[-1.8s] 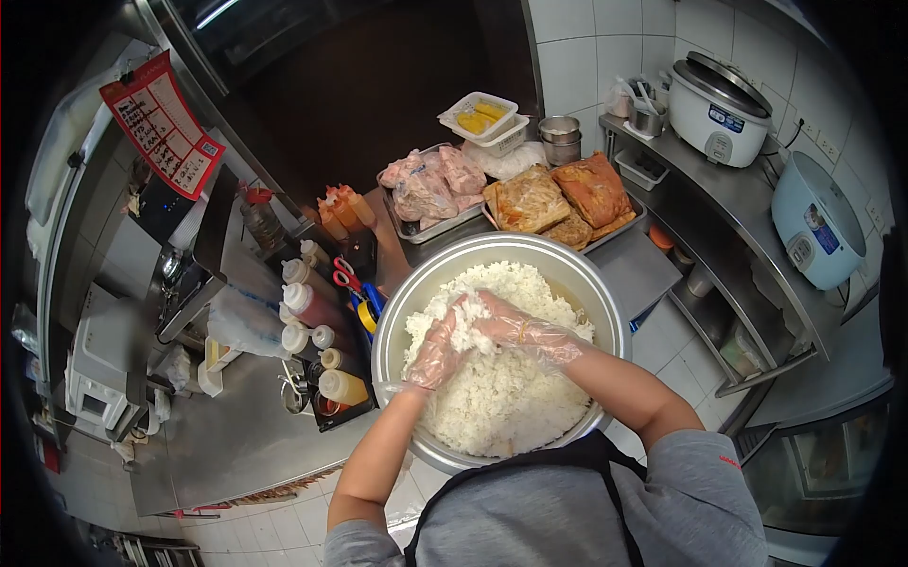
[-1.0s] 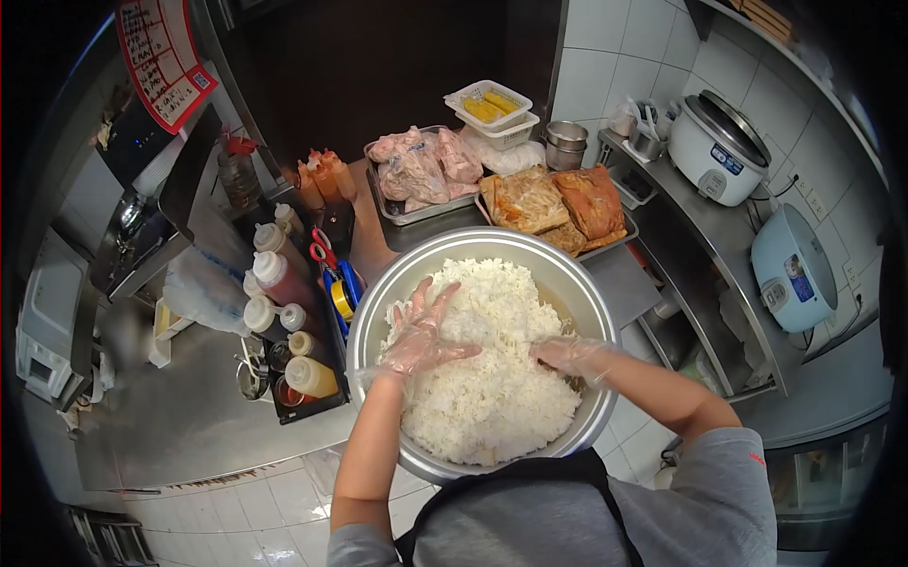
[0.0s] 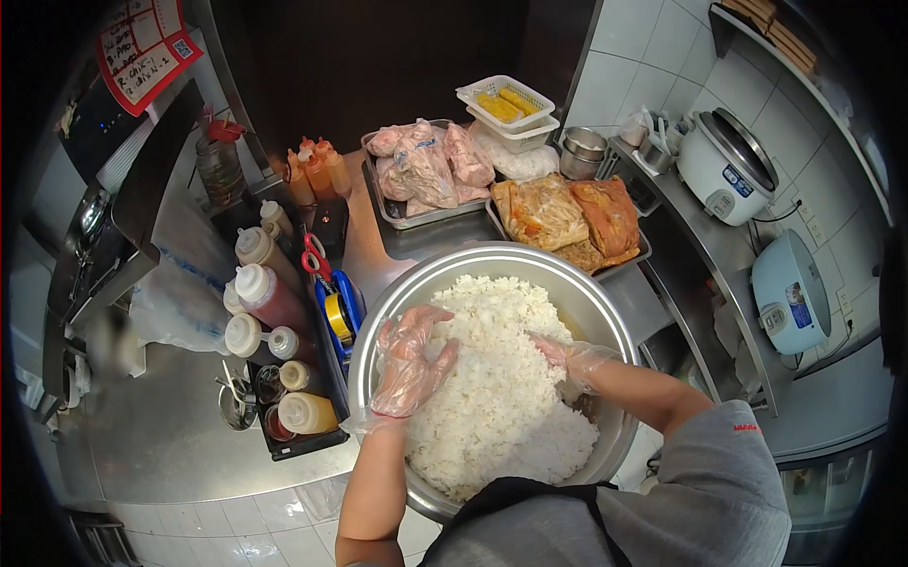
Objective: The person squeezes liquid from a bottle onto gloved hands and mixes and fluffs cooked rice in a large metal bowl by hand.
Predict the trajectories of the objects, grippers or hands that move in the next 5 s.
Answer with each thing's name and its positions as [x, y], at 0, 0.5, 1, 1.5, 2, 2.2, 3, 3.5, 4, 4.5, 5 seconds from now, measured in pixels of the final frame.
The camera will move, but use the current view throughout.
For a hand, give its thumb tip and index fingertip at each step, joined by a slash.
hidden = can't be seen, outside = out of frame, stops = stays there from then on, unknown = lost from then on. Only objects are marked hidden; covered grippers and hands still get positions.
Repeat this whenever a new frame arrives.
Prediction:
cooked white rice: [494, 383] [503, 402] [515, 404] [522, 401] [516, 402] [517, 400] [506, 393] [517, 400] [515, 394] [506, 392] [503, 389]
left hand: [456, 347]/[449, 321] [474, 358]/[473, 337] [505, 346]/[489, 337] [499, 420]/[468, 358] [509, 428]/[477, 344] [511, 410]/[490, 358] [443, 353]/[444, 323] [531, 408]/[510, 343] [520, 377]/[506, 338] [464, 340]/[454, 309] [483, 392]/[494, 309]
right hand: [523, 339]/[521, 350] [521, 381]/[523, 358] [493, 461]/[515, 396] [485, 455]/[496, 370] [481, 430]/[478, 379] [484, 421]/[486, 379] [501, 448]/[492, 374] [515, 349]/[492, 356] [499, 354]/[487, 382] [503, 371]/[501, 344] [522, 399]/[513, 349]

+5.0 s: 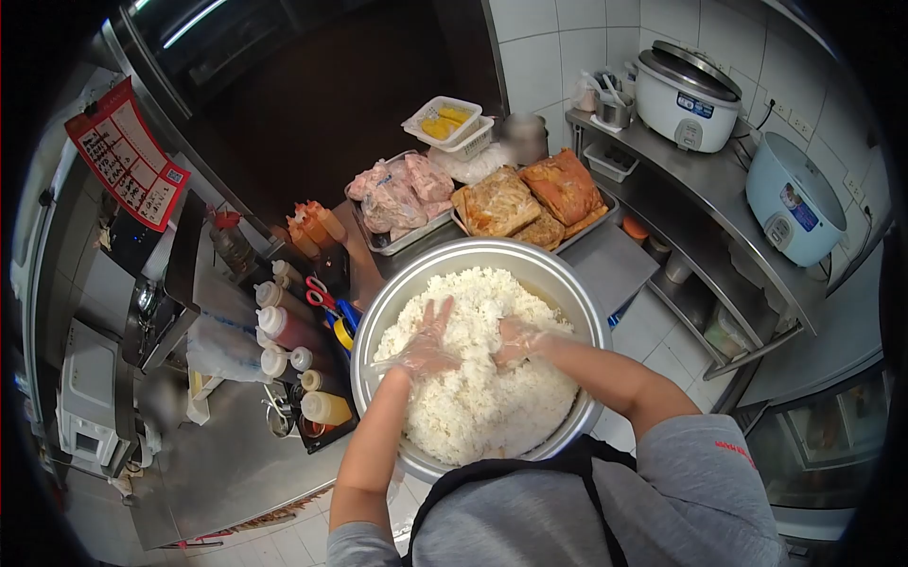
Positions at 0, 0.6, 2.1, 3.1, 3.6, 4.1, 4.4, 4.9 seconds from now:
cooked white rice: [478, 363] [478, 362] [469, 358] [460, 367] [469, 362] [465, 365] [467, 365] [475, 363]
left hand: [457, 367]/[449, 296] [445, 338]/[443, 325] [406, 326]/[400, 312] [439, 350]/[443, 347] [482, 400]/[444, 339] [471, 338]/[449, 293] [444, 330]/[438, 305] [454, 319]/[445, 308]
right hand: [498, 369]/[488, 328] [461, 337]/[452, 321] [502, 339]/[496, 338] [467, 384]/[467, 351] [487, 386]/[472, 332] [461, 355]/[448, 316] [464, 349]/[453, 330] [462, 304]/[466, 310]

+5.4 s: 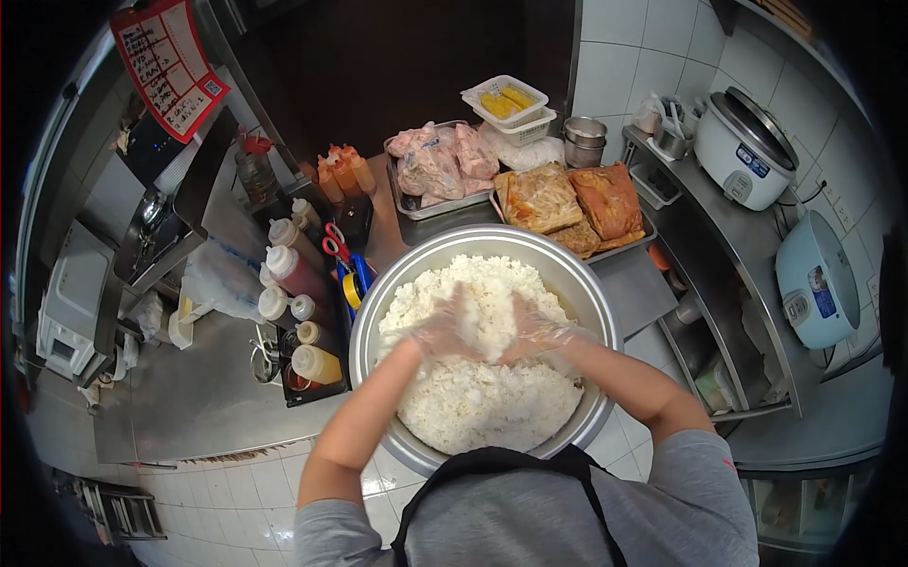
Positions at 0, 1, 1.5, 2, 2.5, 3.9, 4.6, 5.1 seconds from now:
cooked white rice: [482, 354] [484, 359] [486, 352] [486, 354] [481, 357] [474, 355] [468, 356] [460, 353]
left hand: [478, 358]/[456, 282] [455, 277]/[448, 266] [443, 322]/[430, 296] [454, 317]/[445, 302] [447, 449]/[436, 374] [425, 370]/[425, 353] [473, 440]/[473, 393] [509, 447]/[482, 364]
right hand: [513, 361]/[518, 288] [483, 274]/[496, 268] [468, 345]/[441, 335] [463, 264]/[471, 247] [473, 367]/[460, 306] [523, 357]/[522, 357] [529, 350]/[524, 365] [520, 332]/[508, 351]

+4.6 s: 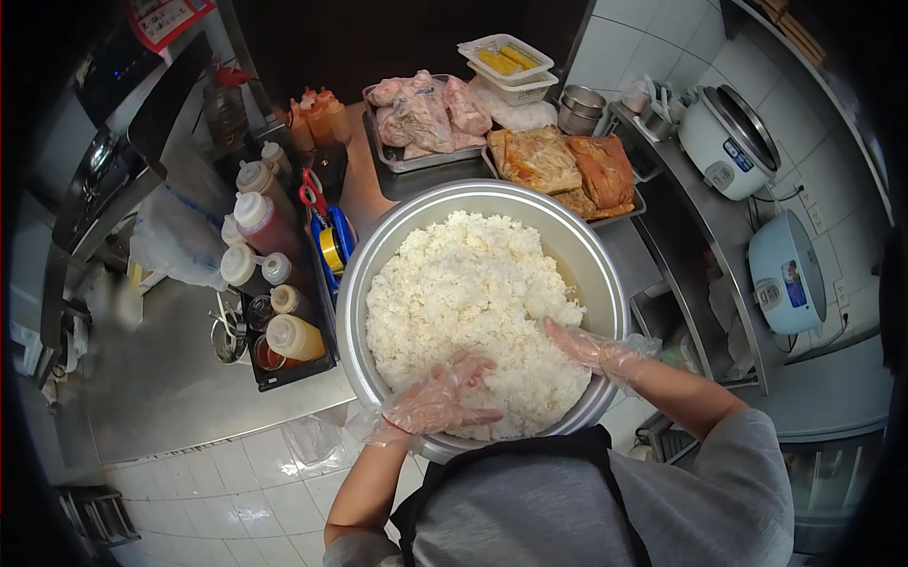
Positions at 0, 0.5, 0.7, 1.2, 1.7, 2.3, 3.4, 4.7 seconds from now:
left hand: [498, 419]/[489, 366] [538, 424]/[512, 333] [535, 396]/[487, 311] [511, 373]/[475, 287] [526, 329]/[510, 291] [477, 306]/[472, 281] [498, 286]/[497, 280] [473, 297]/[482, 259]
right hand: [545, 317]/[529, 333] [549, 298]/[522, 318] [513, 298]/[517, 302] [510, 372]/[498, 285] [498, 331]/[495, 295] [508, 316]/[502, 290] [501, 272]/[492, 273] [490, 283]/[492, 248]

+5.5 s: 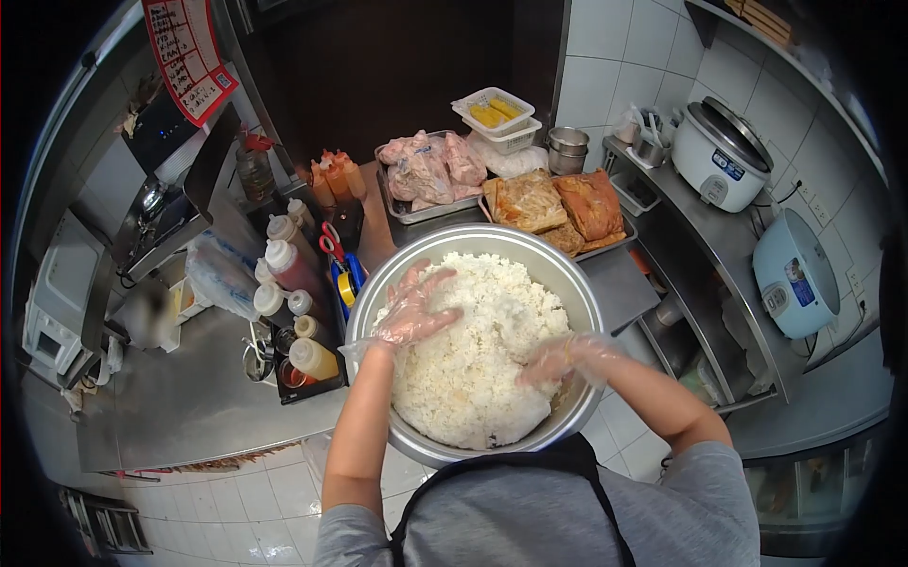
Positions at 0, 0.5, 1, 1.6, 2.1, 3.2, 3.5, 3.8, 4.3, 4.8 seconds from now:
left hand: [458, 316]/[450, 276] [443, 290]/[438, 266] [445, 296]/[446, 278] [489, 355]/[490, 324] [509, 429]/[486, 356] [461, 302]/[458, 313] [464, 317]/[442, 301] [467, 369]/[433, 286] [456, 316]/[462, 283] [442, 387]/[446, 308]
right hand: [514, 386]/[532, 370] [502, 401]/[504, 386] [502, 399]/[496, 364] [507, 409]/[495, 361] [508, 426]/[486, 374] [477, 305]/[480, 305] [481, 293]/[494, 272] [460, 362]/[452, 286] [458, 305]/[453, 280] [506, 374]/[517, 344]

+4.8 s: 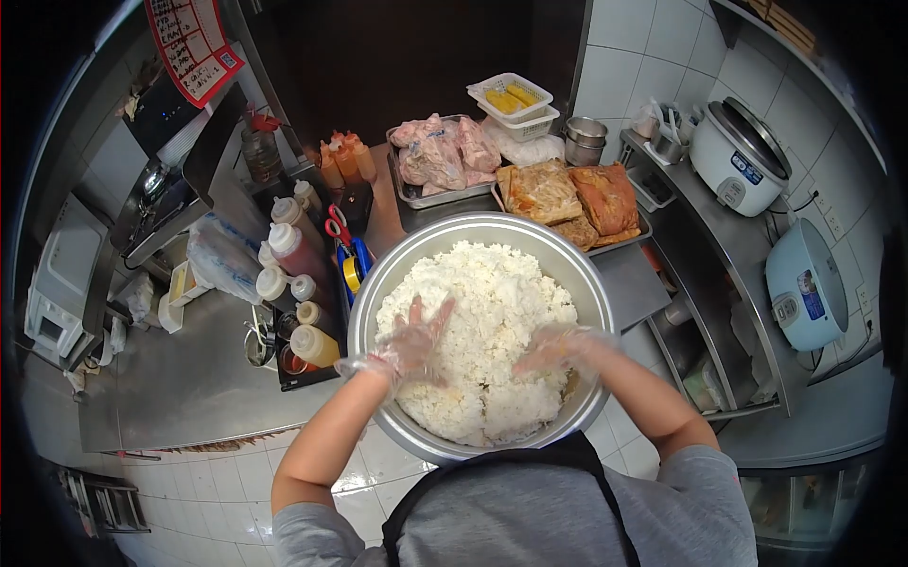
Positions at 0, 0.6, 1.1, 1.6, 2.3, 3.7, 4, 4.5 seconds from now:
cooked white rice: [477, 342] [478, 342] [480, 348] [470, 342] [459, 338] [452, 337] [447, 333] [466, 325]
left hand: [446, 381]/[453, 300] [477, 368]/[468, 300] [478, 325]/[477, 273] [422, 293]/[418, 274] [411, 292]/[413, 280] [429, 426]/[427, 362] [435, 387]/[424, 305] [492, 328]/[490, 262]
right hand: [512, 371]/[524, 339] [475, 352]/[468, 345] [513, 329]/[524, 302] [439, 374]/[447, 371] [434, 365]/[452, 370] [456, 360]/[441, 364] [474, 292]/[451, 315] [506, 252]/[504, 258]

